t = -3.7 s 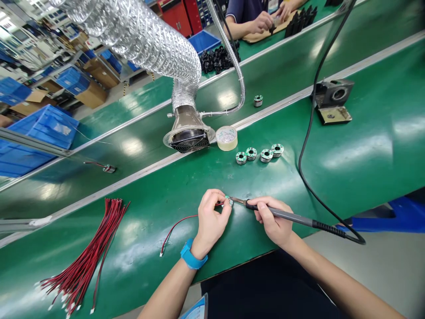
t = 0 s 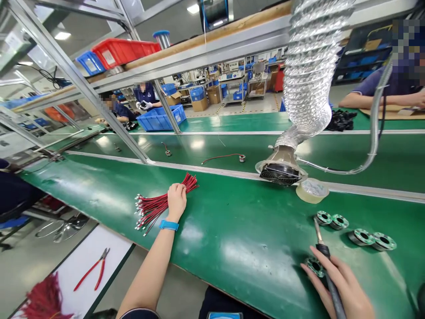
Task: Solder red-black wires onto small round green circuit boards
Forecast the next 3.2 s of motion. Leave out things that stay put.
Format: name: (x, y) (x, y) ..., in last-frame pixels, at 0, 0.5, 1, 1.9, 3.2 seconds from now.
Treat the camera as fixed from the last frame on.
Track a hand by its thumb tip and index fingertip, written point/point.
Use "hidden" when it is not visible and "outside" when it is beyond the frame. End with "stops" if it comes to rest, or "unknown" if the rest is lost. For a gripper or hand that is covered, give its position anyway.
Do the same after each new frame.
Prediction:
soldering iron: (327, 266) (324, 268) (333, 274) (321, 269) outside
round green circuit board: (315, 266) (311, 256) (318, 254) (308, 247) (306, 249)
red-black wire: hidden (184, 160) (228, 215) (237, 240) (243, 241)
left hand: (184, 189)/(186, 190) (183, 164)/(182, 162) (272, 237)/(272, 228) (298, 246)/(293, 250) (298, 250)/(295, 255)
right hand: (308, 269)/(311, 246) (310, 264)/(307, 246) (313, 265)/(314, 246) (302, 259)/(305, 238) (362, 295)/(337, 282)

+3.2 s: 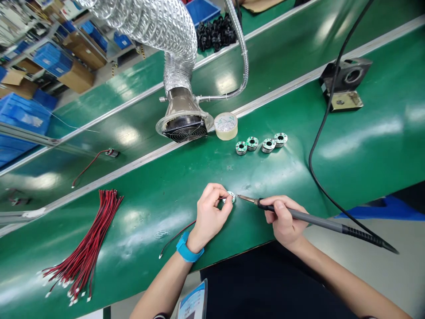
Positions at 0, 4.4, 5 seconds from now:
soldering iron: (292, 214) (288, 164) (251, 199)
round green circuit board: (230, 197) (119, 137) (119, 137)
round green circuit board: (280, 139) (276, 152) (243, 193)
red-black wire: (179, 233) (91, 155) (91, 155)
left hand: (231, 196)/(230, 202) (106, 210)/(112, 209) (108, 204)/(114, 200)
right hand: (274, 201)/(260, 203) (277, 159)/(276, 143) (244, 202)/(237, 188)

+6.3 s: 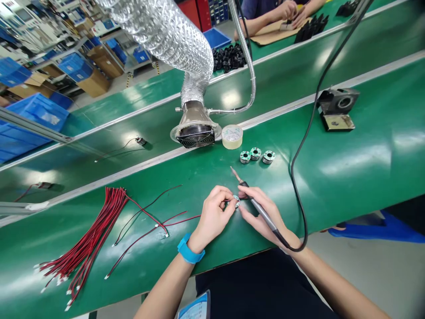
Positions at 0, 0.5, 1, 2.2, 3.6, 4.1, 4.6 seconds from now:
soldering iron: (256, 204) (295, 223) (293, 223) (294, 221) (274, 170) (274, 180) (273, 192)
round green circuit board: (236, 202) (240, 199) (240, 199) (241, 198) hidden (139, 155) (139, 155)
round green circuit board: (268, 157) (268, 157) (268, 157) (268, 157) (267, 159) (264, 170) (262, 182)
red-black wire: (186, 220) (190, 216) (191, 216) (193, 213) hidden (132, 181) (132, 181)
red-black wire: (147, 213) (147, 213) (147, 213) (147, 213) (147, 213) (147, 213) (71, 165)
left hand: (235, 200)/(235, 205) (235, 200)/(235, 206) (235, 199)/(235, 205) (235, 200)/(235, 206) (168, 145)/(162, 142) (127, 186)/(123, 196) (77, 172)/(83, 164)
right hand: (243, 205)/(238, 189) (272, 210)/(263, 210) (270, 209)/(260, 211) (272, 208)/(262, 208) (264, 168)/(264, 151) unknown

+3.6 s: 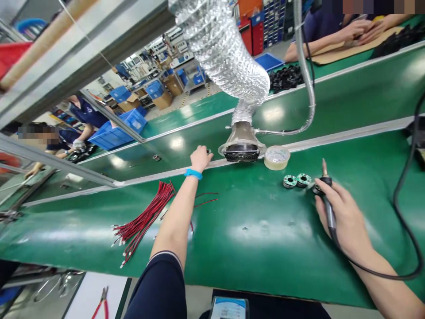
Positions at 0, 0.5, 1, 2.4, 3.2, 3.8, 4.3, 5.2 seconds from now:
soldering iron: (329, 204) (327, 216) (325, 229) (360, 265) (360, 271) (362, 268) (365, 271) (334, 206)
round green circuit board: (317, 188) (314, 200) (309, 215) (283, 224) (288, 224) (292, 223) (295, 222) (284, 224)
red-black wire: (191, 223) (191, 223) (152, 161) (223, 227) (226, 231) (230, 230) (234, 230) (226, 231)
left hand: (212, 155)/(207, 152) (175, 183)/(170, 190) (154, 167)/(158, 162) (279, 223)/(276, 229) (278, 222)/(276, 228) (278, 223)/(276, 228) (276, 223)/(276, 228) (279, 235)/(277, 221)

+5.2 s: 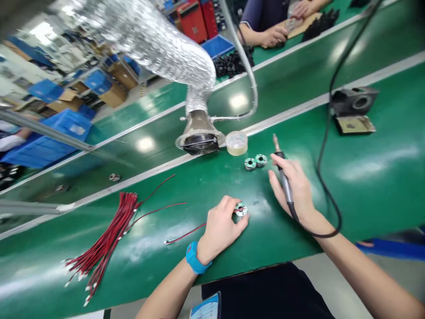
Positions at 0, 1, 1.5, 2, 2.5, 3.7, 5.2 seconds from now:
soldering iron: (284, 180) (268, 168) (274, 201) (266, 219) (265, 218) (314, 243) (311, 242)
round green circuit board: (240, 210) (141, 165) stops
round green circuit board: (261, 160) (257, 162) (260, 193) (252, 214) (253, 213) (248, 211) (249, 210)
red-black wire: (193, 230) (146, 188) stops
red-black wire: (151, 194) (159, 182) (160, 196) (228, 210) (203, 287) (214, 276) (216, 277)
left hand: (247, 217)/(244, 205) (165, 182)/(163, 181) (160, 199)/(163, 202) (229, 209)/(236, 210) (248, 210)/(249, 215) (244, 209)/(244, 214) (245, 209)/(245, 214)
right hand: (274, 173)/(272, 157) (257, 167)/(255, 150) (260, 196)/(257, 180) (252, 215)/(248, 197) (251, 218)/(247, 198) (287, 228)/(278, 224) (283, 227)/(273, 223)

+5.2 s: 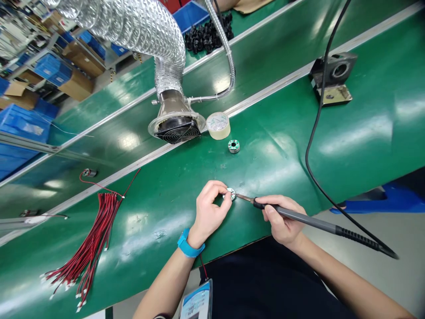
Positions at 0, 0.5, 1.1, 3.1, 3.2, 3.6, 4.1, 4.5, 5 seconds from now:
soldering iron: (292, 214) (293, 214) (293, 212) hidden hidden (246, 163) (247, 190) (247, 193) (258, 194)
round green circuit board: (230, 193) (230, 193) (231, 193) (102, 156) stops
round green circuit board: (234, 146) (234, 146) (234, 146) hidden hidden (236, 161) (235, 184) (232, 186) (231, 188)
red-black wire: (203, 264) (202, 262) (203, 265) (120, 168) stops
red-black wire: (120, 202) (120, 202) (120, 202) hidden hidden (125, 172) (136, 222) (150, 253) (213, 192)
left hand: (230, 193)/(230, 198) (230, 193)/(230, 198) (228, 194)/(229, 199) (125, 152)/(123, 158) (118, 165)/(115, 170) (131, 175)/(127, 177) (167, 178)/(170, 177) (221, 184)/(223, 187) (228, 185)/(229, 191)

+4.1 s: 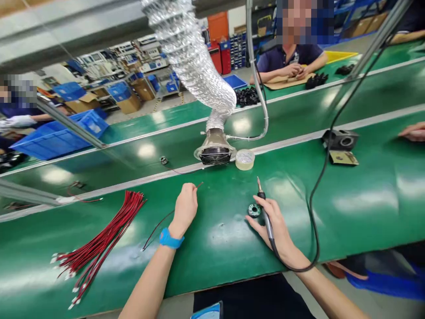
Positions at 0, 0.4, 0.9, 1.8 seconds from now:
soldering iron: (267, 217) (266, 220) (278, 221) (309, 236)
red-black wire: (163, 222) (191, 243) (243, 209) (227, 226)
left hand: (195, 190)/(197, 190) (244, 206)/(244, 210) (250, 208)/(250, 214) (252, 208)/(253, 214)
right hand: (251, 214)/(254, 197) (251, 216)/(251, 198) (264, 215)/(263, 200) (287, 223)/(277, 221)

